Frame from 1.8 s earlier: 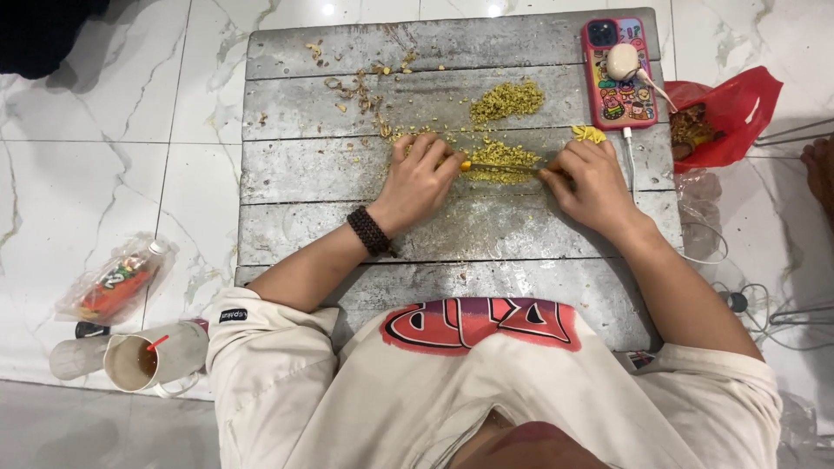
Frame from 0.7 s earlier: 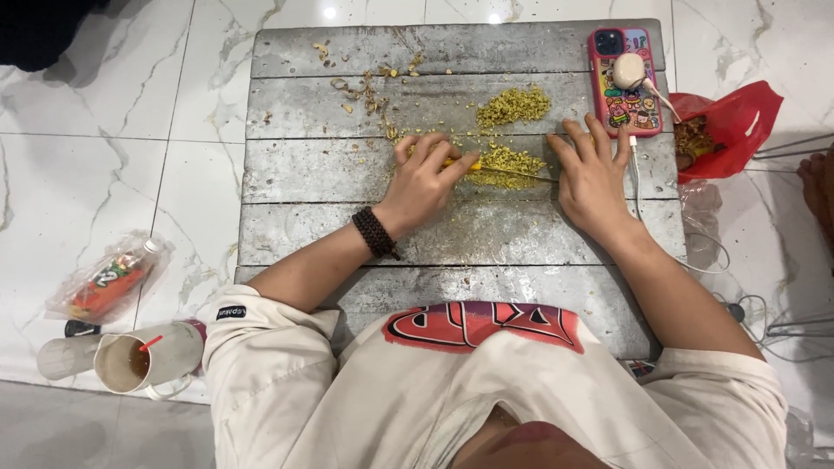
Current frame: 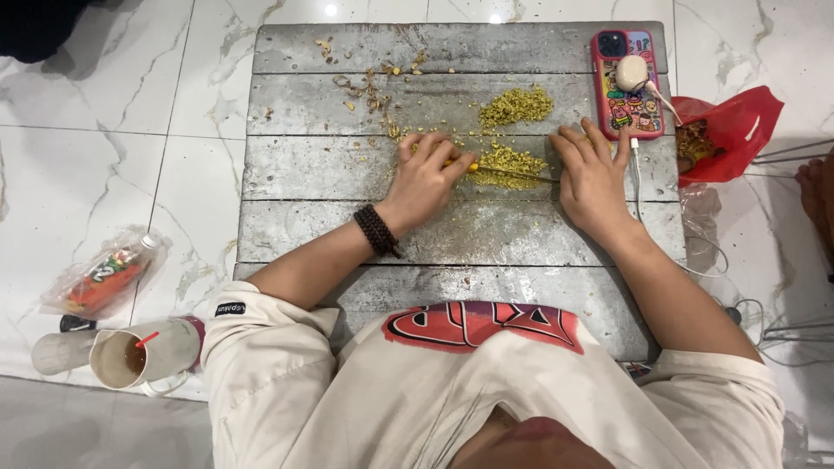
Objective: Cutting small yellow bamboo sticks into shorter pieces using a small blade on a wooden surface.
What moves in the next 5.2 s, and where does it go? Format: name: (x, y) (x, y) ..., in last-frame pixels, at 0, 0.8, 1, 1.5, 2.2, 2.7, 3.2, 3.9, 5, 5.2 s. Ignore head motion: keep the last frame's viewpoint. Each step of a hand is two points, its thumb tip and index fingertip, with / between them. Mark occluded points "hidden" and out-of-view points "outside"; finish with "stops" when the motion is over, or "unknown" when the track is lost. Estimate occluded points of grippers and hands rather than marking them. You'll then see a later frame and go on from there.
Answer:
right hand: (569, 168)/(551, 140) (569, 168)/(550, 140) (566, 168)/(551, 140) (566, 164)/(552, 141) (538, 198)/(516, 180) (463, 463)/(455, 434) (592, 222)/(581, 199) (558, 143)/(553, 110) stops

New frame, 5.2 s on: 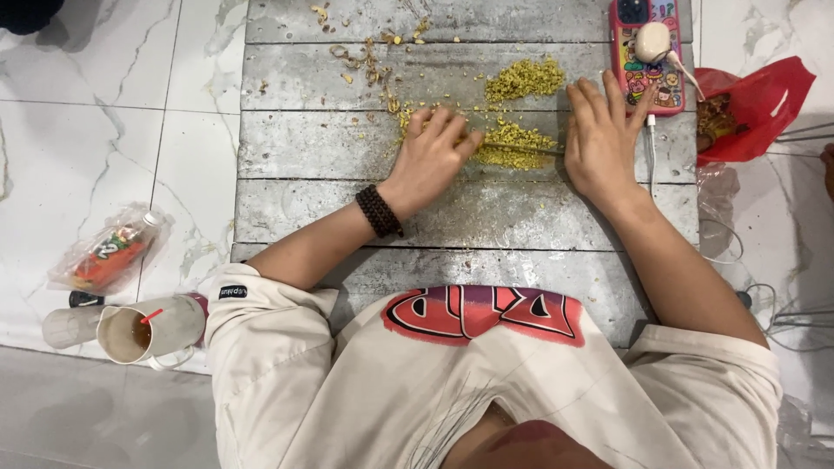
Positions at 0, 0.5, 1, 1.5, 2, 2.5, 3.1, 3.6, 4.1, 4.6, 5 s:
left hand: (458, 153)/(484, 129) (459, 151)/(482, 129) (470, 147)/(487, 124) (467, 146)/(483, 124) (468, 136)/(487, 119) (477, 136)/(483, 135) (477, 142)/(477, 143) (479, 144)/(481, 142) (478, 143)/(479, 142) stops

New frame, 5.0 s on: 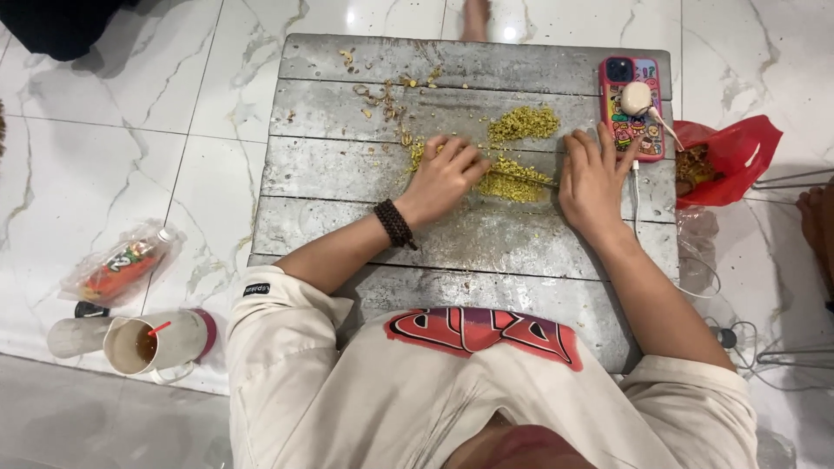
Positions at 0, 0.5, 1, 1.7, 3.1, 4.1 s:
left hand: (481, 170)/(485, 167) (479, 173)/(485, 168) (474, 172)/(485, 168) (475, 172)/(486, 168) (475, 173)/(479, 173) (470, 183)/(482, 166)

